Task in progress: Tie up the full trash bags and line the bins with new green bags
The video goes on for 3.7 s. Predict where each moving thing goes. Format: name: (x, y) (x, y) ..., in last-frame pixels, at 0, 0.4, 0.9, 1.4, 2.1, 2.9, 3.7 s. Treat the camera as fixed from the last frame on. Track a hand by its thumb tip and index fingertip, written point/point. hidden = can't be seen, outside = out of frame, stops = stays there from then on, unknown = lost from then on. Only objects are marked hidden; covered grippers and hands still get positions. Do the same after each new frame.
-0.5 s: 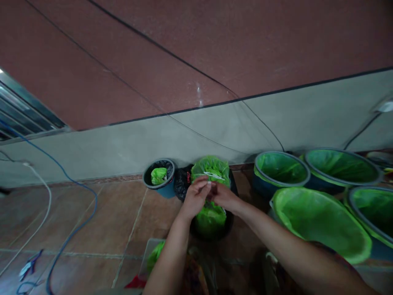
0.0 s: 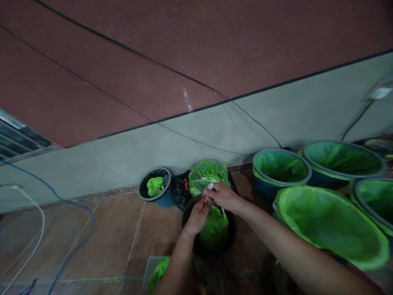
left hand: (210, 203)/(215, 203) (205, 200)/(209, 205) (218, 217)/(221, 225) unknown
right hand: (204, 192)/(207, 200) (210, 196)/(205, 193) (202, 189)/(199, 182) (215, 213)/(218, 215) (208, 206)/(205, 209) (218, 199)/(216, 201) (210, 199)/(210, 203)

